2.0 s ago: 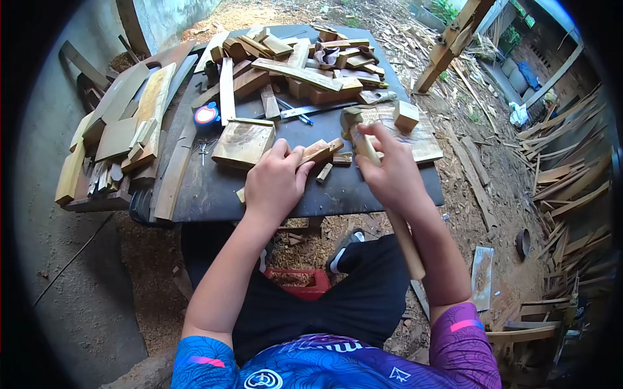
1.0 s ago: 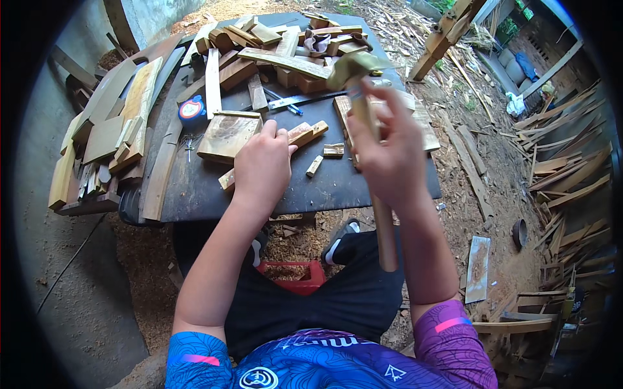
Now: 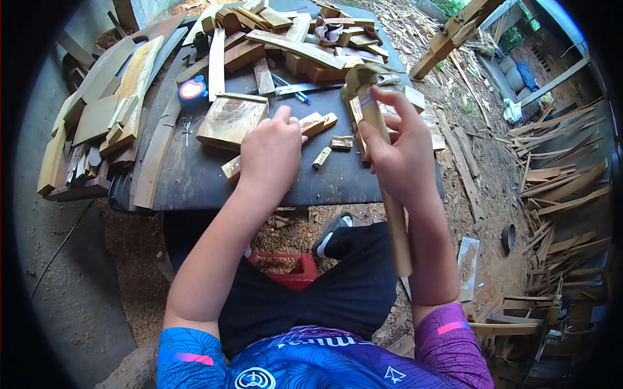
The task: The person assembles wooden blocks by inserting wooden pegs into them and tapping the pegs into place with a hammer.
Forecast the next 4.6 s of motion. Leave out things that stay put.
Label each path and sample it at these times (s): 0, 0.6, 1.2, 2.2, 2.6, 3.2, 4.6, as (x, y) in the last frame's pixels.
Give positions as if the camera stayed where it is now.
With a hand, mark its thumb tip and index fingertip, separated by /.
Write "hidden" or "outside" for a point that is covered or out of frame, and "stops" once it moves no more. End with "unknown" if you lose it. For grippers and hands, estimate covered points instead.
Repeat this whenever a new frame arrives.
claw hammer with wooden handle: (384, 156) (384, 142) (357, 152) (359, 160) (343, 156) (356, 161) (367, 160)
joined pair of wooden strips: (280, 144) (239, 182) (233, 194) stops
left hand: (302, 138)/(290, 134) (259, 179)/(253, 162) (273, 190)/(270, 175) (269, 195)/(266, 177) (275, 193)/(268, 176) stops
right hand: (361, 127)/(369, 93) (376, 145)/(380, 98) (329, 155)/(303, 140) (352, 164)/(348, 150) (332, 155)/(329, 147) (343, 158)/(341, 155) (351, 168)/(351, 156)

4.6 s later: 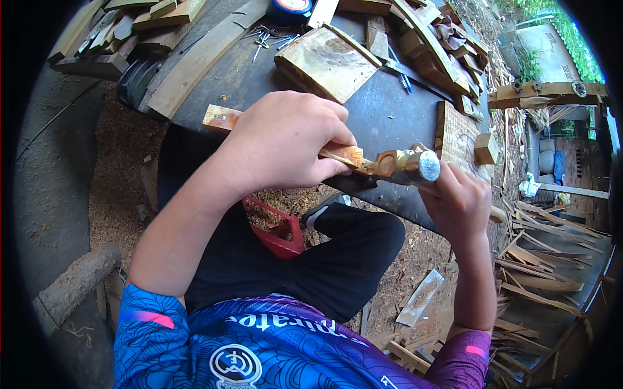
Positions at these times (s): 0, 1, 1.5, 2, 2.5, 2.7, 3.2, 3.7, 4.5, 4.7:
claw hammer with wooden handle: (440, 185) (439, 166) (435, 185) (437, 190) (431, 190) (429, 189) (433, 195) (430, 225) (424, 236) (425, 237)
joined pair of wooden strips: (292, 143) (292, 151) (304, 161) (298, 151) (288, 143) (293, 135) (298, 128) (298, 124) (305, 120) (307, 121)
left hand: (339, 168)/(342, 147) (344, 161)/(347, 143) (353, 155)/(351, 135) (343, 151)/(352, 128) (339, 169)/(335, 150) (340, 162)/(336, 145) (345, 152)/(340, 140) (340, 161)/(347, 142) (345, 160)/(347, 141) (345, 158)/(351, 141)
right hand: (419, 181)/(430, 172) (424, 169)/(439, 154) (430, 186)/(435, 171) (430, 189)/(435, 172) (422, 194)/(434, 184) (419, 193)/(431, 185) (428, 193)/(437, 184) (423, 254)/(433, 250) (411, 258)/(423, 255) (408, 257)/(419, 255)

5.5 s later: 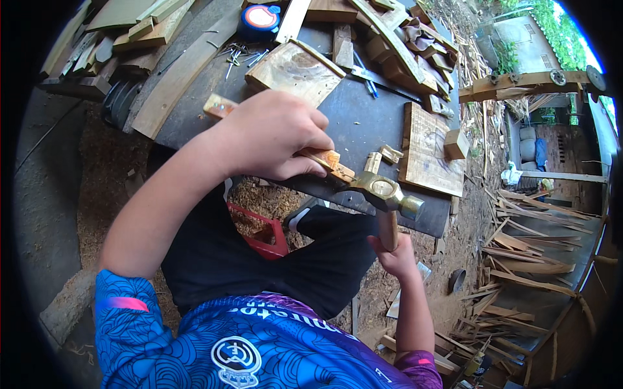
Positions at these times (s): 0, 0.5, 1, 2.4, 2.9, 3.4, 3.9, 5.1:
claw hammer with wooden handle: (387, 219) (370, 219) (366, 214) (352, 213) (333, 217) (372, 206) (367, 177) (367, 177)
joined pair of wooden strips: (280, 141) (263, 160) (268, 156) (212, 131) (236, 142) (388, 238) (422, 265) (388, 240)
left hand: (311, 172)/(320, 150) (310, 166)/(312, 136) (336, 173)/(340, 168) (233, 40)/(229, 32) (261, 39)/(261, 57) (386, 267)/(398, 68) (379, 364)/(512, 197) (366, 254)/(361, 228)
right hand: (367, 239)/(379, 250) (351, 236)/(355, 234) (356, 236)/(361, 240) (335, 235)/(333, 242) (317, 243)/(321, 239) (353, 244)/(363, 223) (378, 253)/(433, 228) (405, 251)/(428, 240)

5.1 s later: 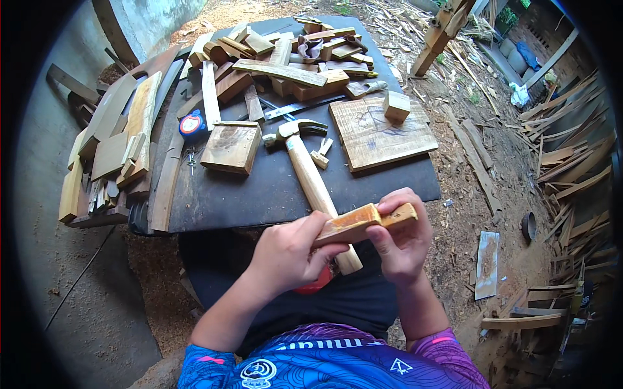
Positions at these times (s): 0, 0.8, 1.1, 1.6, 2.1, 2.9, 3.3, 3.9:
joined pair of wooden strips: (349, 228) (423, 257) (423, 261) (380, 217) (370, 213) (181, 162) (161, 154) (105, 161)
left hand: (345, 249)/(326, 230) (359, 279)/(361, 253) (348, 271)/(346, 251) (308, 215)/(310, 211) (287, 208)/(300, 224) (178, 210)/(204, 216) (150, 180)/(170, 188) (97, 175)/(109, 179)
right hand: (362, 229)/(380, 208) (524, 214)/(496, 250) (534, 240)/(508, 262) (458, 193)/(440, 195) (436, 199)/(423, 188) (411, 219)/(406, 215) (386, 246)/(385, 245) (381, 242)/(381, 243)

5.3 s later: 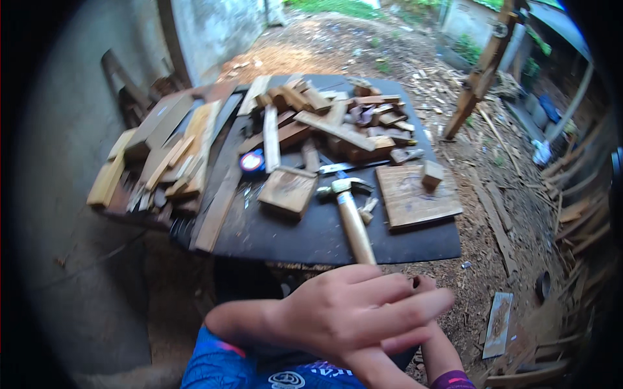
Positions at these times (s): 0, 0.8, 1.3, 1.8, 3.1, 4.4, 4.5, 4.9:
left hand: (425, 332)/(450, 382) (180, 191)/(181, 214) (144, 177)/(145, 192) (135, 173)/(139, 180) (275, 210)/(248, 182) (296, 224)/(268, 193) stops

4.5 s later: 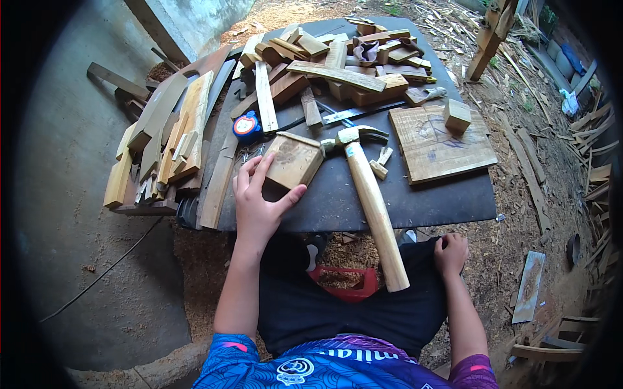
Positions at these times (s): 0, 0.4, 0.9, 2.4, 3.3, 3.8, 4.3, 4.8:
claw hammer with wooden handle: (372, 197) (372, 197) (372, 197) (260, 181) (247, 142) stops
square wooden block with edge strip: (293, 161) (294, 162) (282, 156) stops
left hand: (302, 188)/(270, 157) (303, 190)/(271, 158) (326, 225)/(306, 193) (208, 219)/(204, 213) (252, 214)/(260, 215) (363, 356)/(374, 349) (492, 239)/(456, 334) (452, 287)/(445, 316)

